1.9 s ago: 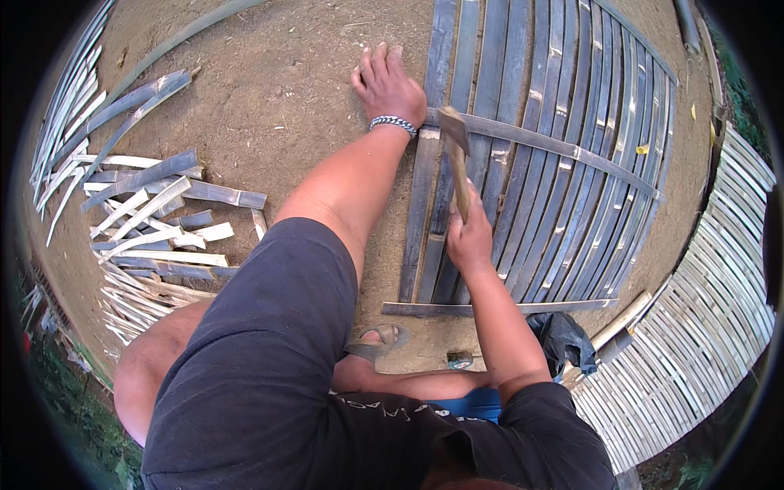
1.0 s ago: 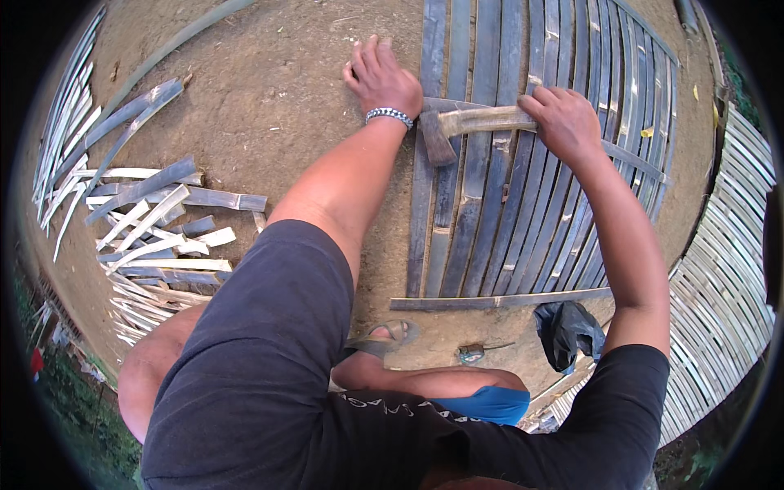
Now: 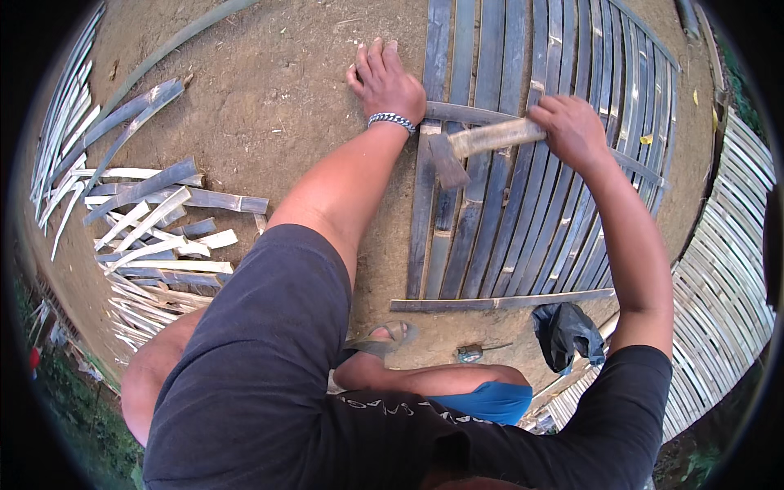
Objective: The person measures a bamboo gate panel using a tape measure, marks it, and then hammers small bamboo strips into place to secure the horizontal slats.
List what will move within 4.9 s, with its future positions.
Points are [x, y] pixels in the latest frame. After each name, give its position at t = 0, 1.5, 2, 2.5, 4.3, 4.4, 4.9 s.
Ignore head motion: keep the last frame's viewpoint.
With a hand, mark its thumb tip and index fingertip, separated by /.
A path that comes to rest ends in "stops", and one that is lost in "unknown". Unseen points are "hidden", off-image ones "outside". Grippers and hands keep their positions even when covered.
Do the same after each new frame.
hatchet with wooden handle: [480, 140] [511, 67] [507, 102] [488, 123] [469, 171] [478, 174] [474, 157]
right hand: [549, 124]/[540, 118] [506, 114]/[527, 120] [497, 159]/[510, 138] [489, 187]/[492, 158] [442, 214]/[443, 204] [488, 226]/[502, 201] [486, 193]/[495, 171]

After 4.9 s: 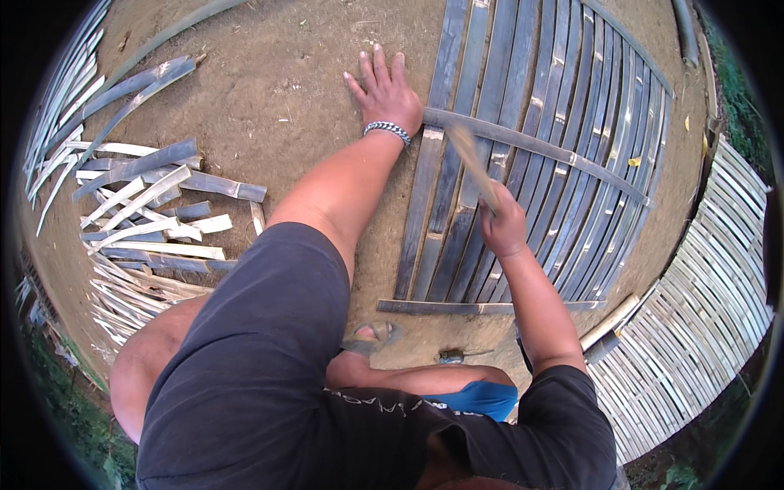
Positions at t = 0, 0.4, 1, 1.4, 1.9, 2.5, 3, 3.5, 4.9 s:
hatchet with wooden handle: [472, 163] [463, 153] [470, 192] [464, 161] [474, 140] [576, 181] [568, 240] [508, 202] [456, 142]
right hand: [480, 198]/[490, 178] [486, 197]/[492, 176] [509, 205]/[504, 186] [526, 161]/[520, 152] [533, 152]/[528, 145] [500, 202]/[520, 179] [494, 215]/[505, 197] [451, 209]/[466, 195] [451, 198]/[466, 182]

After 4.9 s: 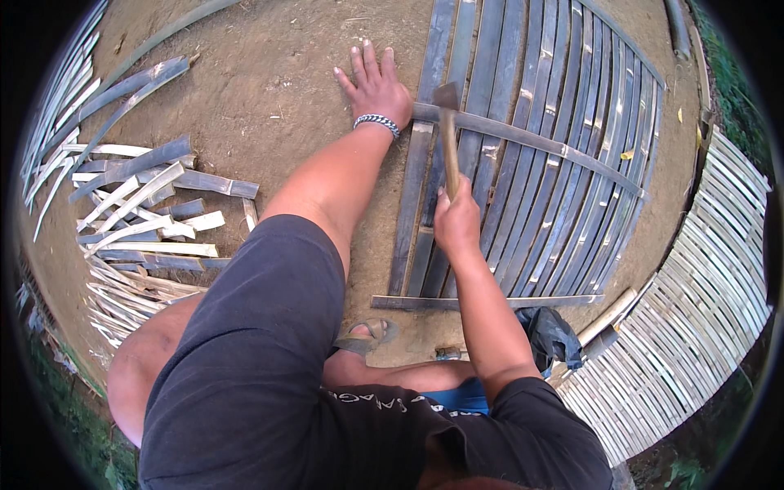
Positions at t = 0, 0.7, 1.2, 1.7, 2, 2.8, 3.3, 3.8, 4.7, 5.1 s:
hatchet with wooden handle: [448, 137] [498, 201] [531, 318] [495, 338] [486, 352] [482, 343] [480, 344] [442, 343] [434, 341] [434, 341]
left hand: [394, 83]/[387, 49] [393, 79]/[380, 47] [409, 96]/[400, 87] [401, 89]/[395, 79] [397, 88]/[388, 78] [411, 95]/[410, 94] [402, 110]/[406, 78] [398, 68]/[386, 64] [402, 51]/[383, 57] [400, 73]/[401, 43]
right hand: [445, 193]/[459, 177] [483, 247]/[497, 231] [509, 354]/[522, 340] [483, 372]/[492, 362] [469, 384]/[477, 378] [467, 375]/[476, 365] [465, 370]/[474, 360] [415, 367]/[435, 362] [478, 367]/[485, 365] [530, 328]/[531, 320]

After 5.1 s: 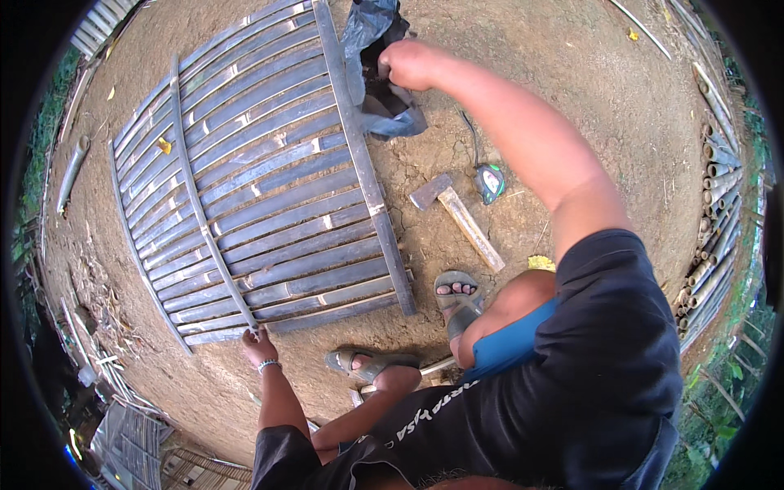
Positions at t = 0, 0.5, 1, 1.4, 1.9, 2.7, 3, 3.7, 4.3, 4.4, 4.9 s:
hatchet with wooden handle: [461, 218] [461, 218] [461, 218] [461, 218] [461, 218] [461, 218] [461, 218] [457, 163] [288, 228] stops
small metal nail: hidden hidden hidden hidden [399, 94] [303, 320] [276, 347] [271, 342] [265, 331] stops
left hand: [262, 326]/[249, 330] [277, 323]/[261, 325] [280, 321]/[264, 325] [281, 321]/[266, 323] [284, 296]/[269, 291] [305, 315]/[306, 315] [277, 345]/[280, 345] [265, 333]/[267, 333] stops
right hand: [397, 75]/[388, 76] [393, 84]/[392, 83] [389, 88]/[391, 88] [377, 94]/[375, 91] [405, 107]/[398, 98] [500, 227]/[501, 201] [492, 250]/[493, 216] [490, 228]/[484, 218] [308, 261]/[301, 259] stops

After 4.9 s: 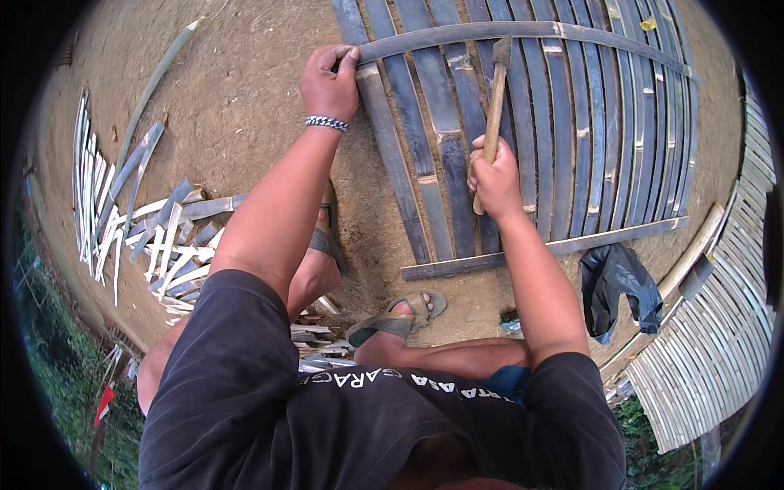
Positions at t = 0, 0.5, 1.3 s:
hatchet with wooden handle: [495, 113] [495, 114] [432, 106]
small metal nail: [349, 51] [354, 54] [365, 53]
left hand: [353, 52]/[350, 53] [359, 52]/[353, 53] [369, 56]/[364, 56]
right hand: [474, 154]/[474, 145] [474, 155]/[474, 148] [434, 160]/[441, 126]

